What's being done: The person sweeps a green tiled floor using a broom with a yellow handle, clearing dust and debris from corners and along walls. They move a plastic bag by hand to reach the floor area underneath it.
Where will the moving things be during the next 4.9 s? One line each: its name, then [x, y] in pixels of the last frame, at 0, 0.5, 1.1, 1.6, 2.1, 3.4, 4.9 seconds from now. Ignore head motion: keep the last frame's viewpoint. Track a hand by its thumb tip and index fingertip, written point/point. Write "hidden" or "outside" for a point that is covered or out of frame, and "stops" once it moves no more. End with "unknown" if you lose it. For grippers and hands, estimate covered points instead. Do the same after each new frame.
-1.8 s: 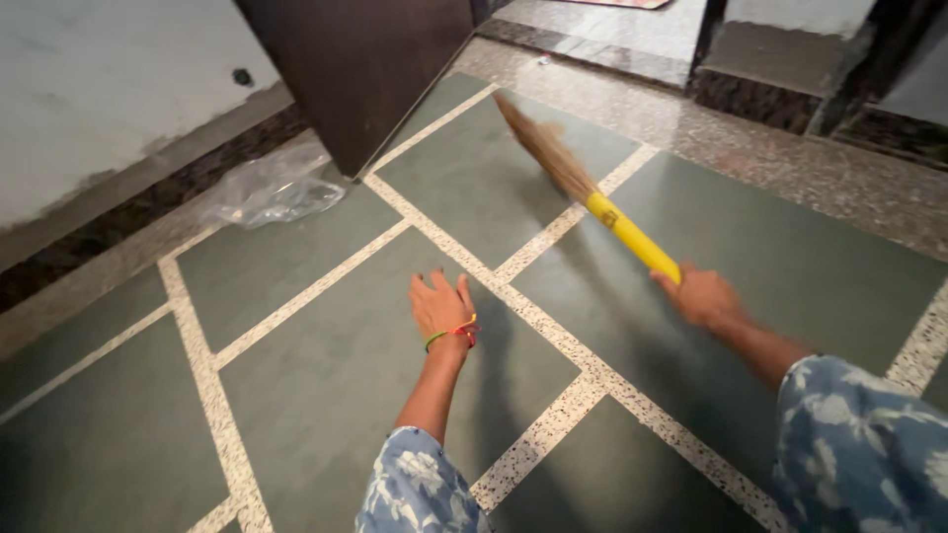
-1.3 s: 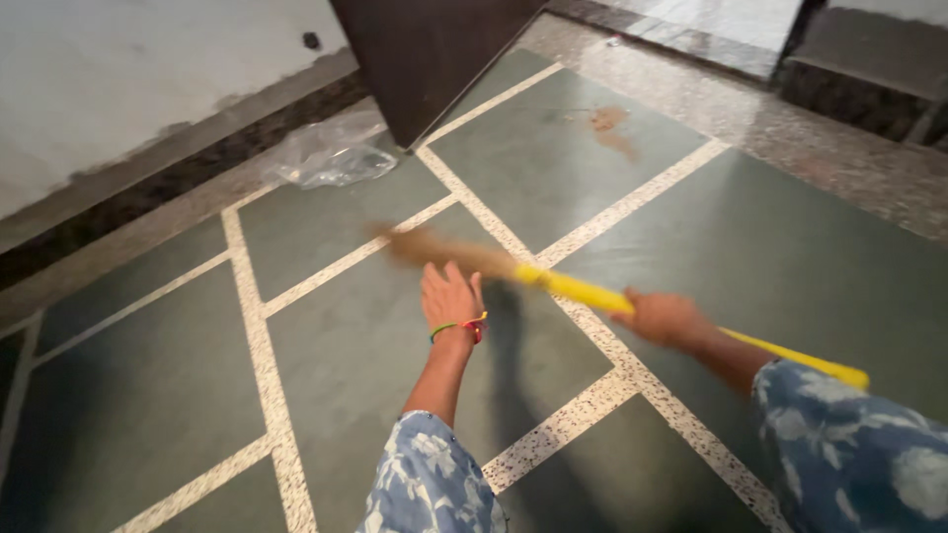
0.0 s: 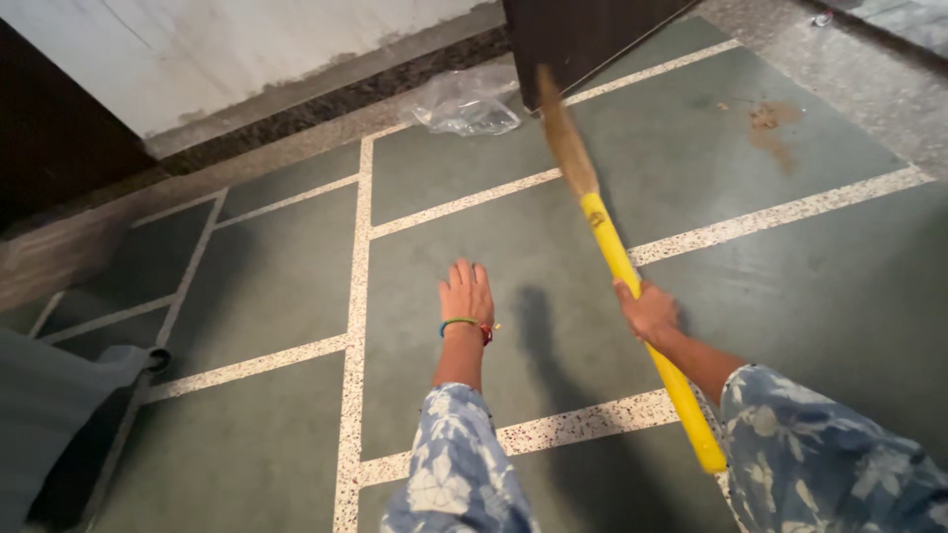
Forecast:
grass broom with yellow handle: [612, 249] [601, 251] [581, 250] [606, 242] [586, 208] [363, 240] [348, 243]
left hand: [479, 286]/[475, 269] [477, 274]/[471, 265] [487, 234]/[478, 221] [537, 228]/[526, 208] [533, 210]/[504, 201] [310, 231]/[282, 236] [359, 243]/[340, 253]
right hand: [617, 283]/[633, 304] [628, 287]/[658, 294] [615, 279]/[646, 271] [642, 277]/[676, 276] [611, 247]/[651, 250] [396, 260]/[426, 253] [419, 263]/[445, 251]

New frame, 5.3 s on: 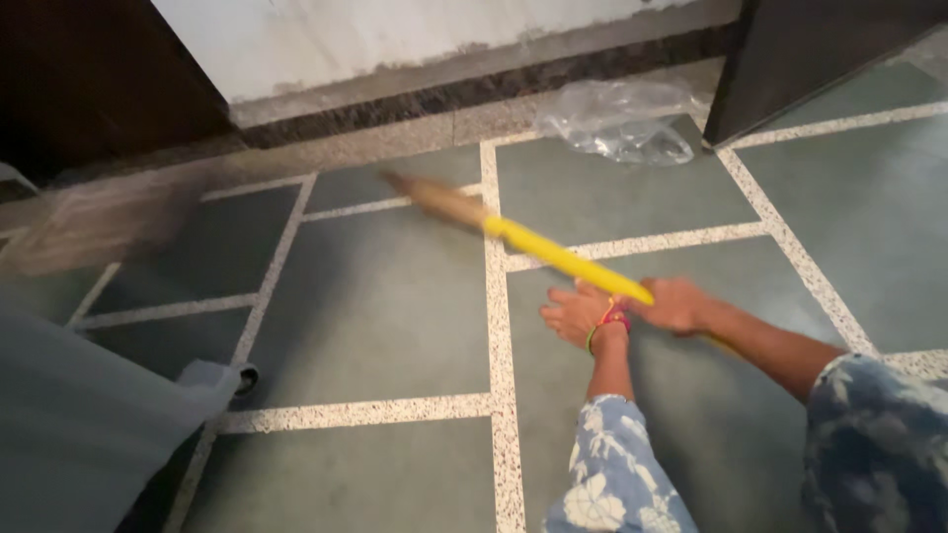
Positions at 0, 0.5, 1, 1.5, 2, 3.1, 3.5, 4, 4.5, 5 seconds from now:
grass broom with yellow handle: [536, 246] [498, 257] [373, 336] [436, 239] [437, 243] [600, 168] [605, 171] [600, 171] [609, 170] [609, 170]
dark brown door: [815, 56] [815, 56] [815, 56] [815, 56] [815, 56] [815, 56] [815, 56] [815, 56] outside outside
left hand: [579, 282]/[554, 296] [491, 305]/[461, 320] [410, 332]/[387, 354] [412, 335]/[398, 364] [477, 238]/[458, 252] [676, 158]/[655, 157] [674, 169]/[656, 165] [657, 164]/[648, 146] [681, 156]/[696, 115] [690, 167]/[718, 132]
right hand: [615, 303]/[642, 297] [579, 287]/[602, 282] [491, 331]/[494, 316] [495, 287]/[508, 300] [542, 278]/[549, 278] [677, 252]/[678, 248] [701, 259]/[700, 254] [689, 253]/[698, 241] [721, 80]/[710, 59] [743, 65]/[741, 48]

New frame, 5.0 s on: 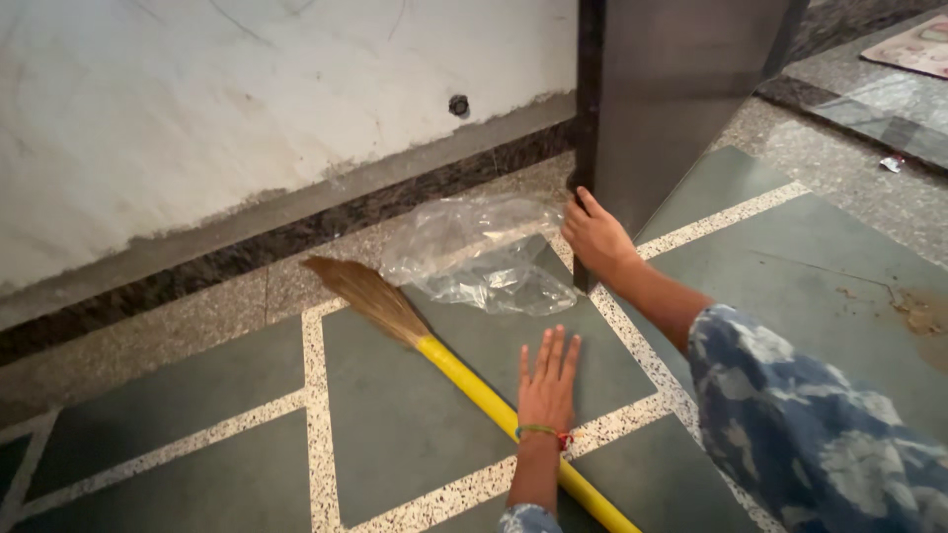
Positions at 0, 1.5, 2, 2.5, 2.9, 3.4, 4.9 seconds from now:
grass broom with yellow handle: [459, 373] [459, 373] [448, 379] [487, 342] [440, 346] [531, 330] [415, 401]
clear plastic bag: [477, 255] [477, 255] [477, 255] [513, 242] [711, 206] [756, 192] [756, 192]
dark brown door: [674, 118] outside [861, 106] stops
left hand: [551, 382]/[573, 334] [589, 377]/[615, 338] [503, 385]/[512, 342] [487, 401]/[495, 354] [486, 396]/[492, 348] [431, 423]/[434, 370] [435, 427]/[396, 399]
right hand: [579, 244]/[571, 220] [722, 374]/[728, 355] [555, 527]/[574, 498] [563, 474]/[588, 468] [552, 502]/[574, 493] [589, 451]/[618, 456] [543, 519]/[569, 501]

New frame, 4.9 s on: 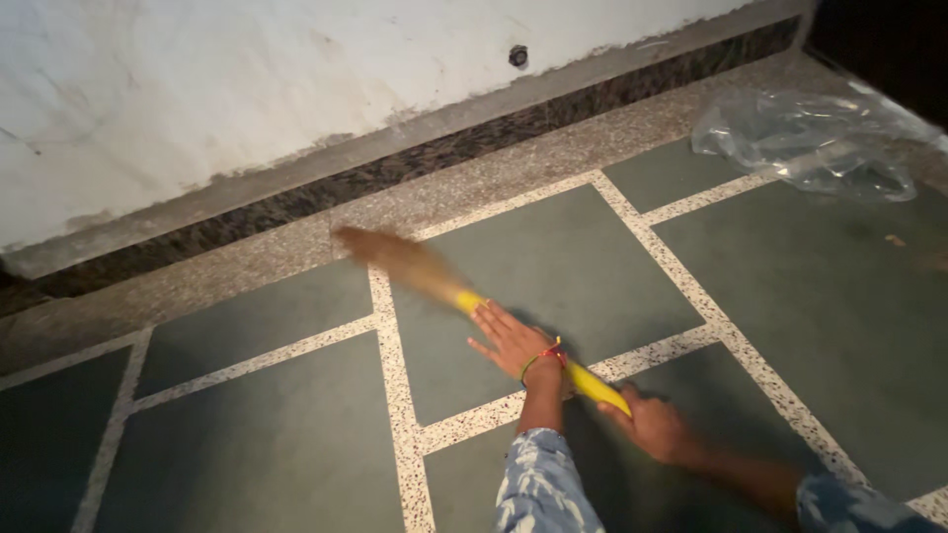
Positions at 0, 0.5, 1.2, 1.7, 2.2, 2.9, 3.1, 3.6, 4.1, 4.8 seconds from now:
grass broom with yellow handle: [486, 315] [641, 259] [535, 295] [710, 242] [680, 237] [657, 203] [670, 183] [711, 173] [701, 200] [730, 239]
left hand: [517, 324]/[484, 298] [564, 317]/[528, 289] [584, 305]/[541, 278] [584, 296]/[537, 269] [576, 295]/[532, 267] [577, 294]/[524, 275] [567, 304]/[515, 287] [578, 296]/[529, 278] [567, 306]/[516, 290] [632, 308]/[574, 279]
right hand: [606, 409]/[627, 399] [703, 357]/[718, 354] [662, 377]/[682, 375] [705, 317]/[697, 352] [669, 314]/[683, 327] [636, 253]/[639, 262] [624, 244]/[626, 252] [649, 232]/[651, 239] [667, 270]/[672, 281] [767, 318]/[786, 349]

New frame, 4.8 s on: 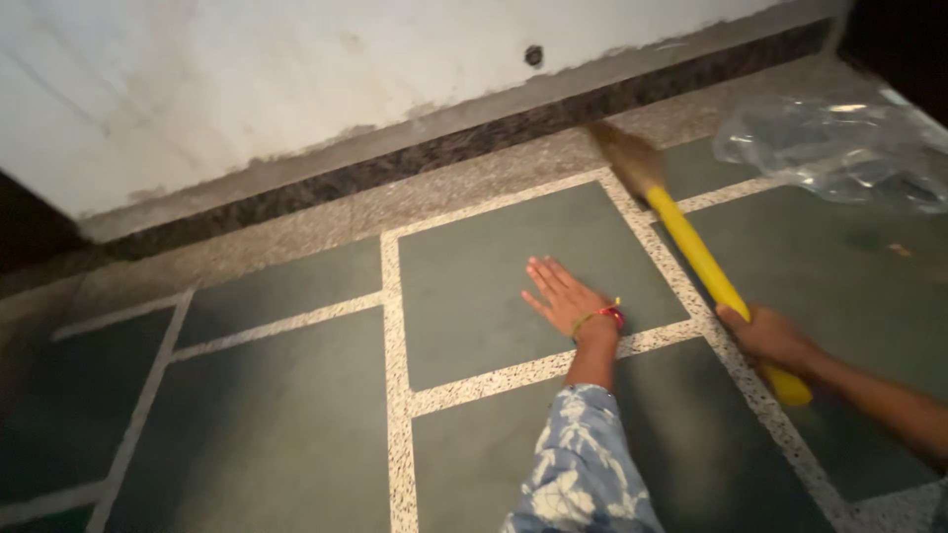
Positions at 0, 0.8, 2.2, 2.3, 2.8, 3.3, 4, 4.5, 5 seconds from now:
grass broom with yellow handle: [680, 230] [467, 305] [401, 220] [440, 225] [446, 240] [554, 191] [482, 201] [697, 165] [604, 209]
left hand: [591, 290]/[540, 261] [443, 317]/[401, 312] [377, 325]/[339, 333] [398, 315]/[359, 323] [438, 275]/[397, 281] [478, 268]/[440, 271] [501, 242]/[462, 241] [513, 243]/[475, 242] [562, 242]/[521, 240]
right hand: [722, 308]/[742, 339] [569, 353]/[582, 344] [455, 272]/[471, 289] [490, 275]/[501, 288] [514, 334]/[523, 338] [600, 250]/[605, 268] [573, 259]/[581, 270] [712, 217]/[712, 234] [690, 274]/[696, 285]

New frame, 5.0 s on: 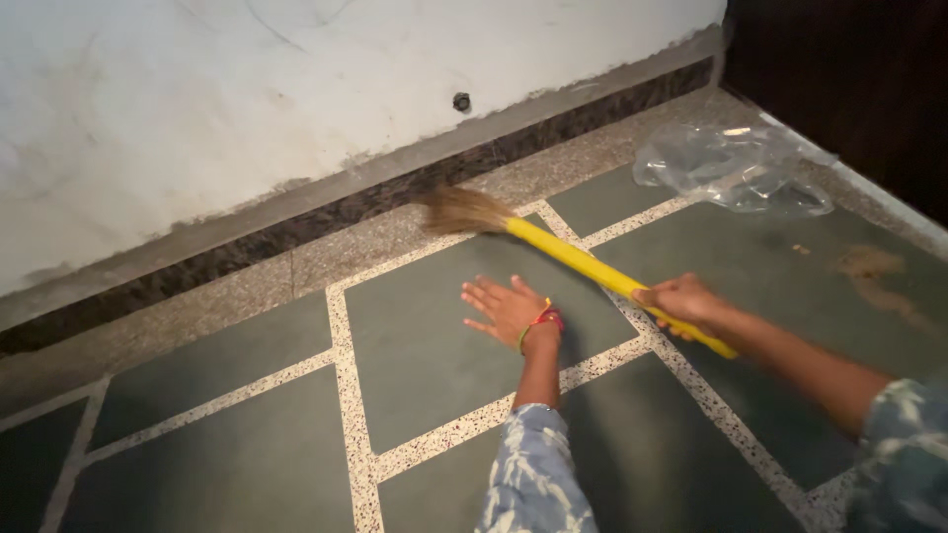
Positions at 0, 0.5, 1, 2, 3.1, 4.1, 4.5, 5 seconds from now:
grass broom with yellow handle: [548, 243] [621, 197] [646, 196] [633, 172] [605, 175] [587, 159] [623, 135] [638, 125]
left hand: [513, 279]/[473, 281] [504, 283]/[467, 280] [517, 305]/[474, 290] [563, 211]/[532, 196] [610, 227]/[597, 226] [528, 119]/[540, 150] [529, 133]/[525, 133] [548, 157]/[541, 155]
right hand: [636, 296]/[642, 305] [619, 248]/[604, 266] [597, 242]/[595, 252] [620, 224]/[622, 228] [643, 220]/[639, 229] [571, 178]/[562, 193] [608, 157]/[602, 171] [625, 144]/[617, 157]

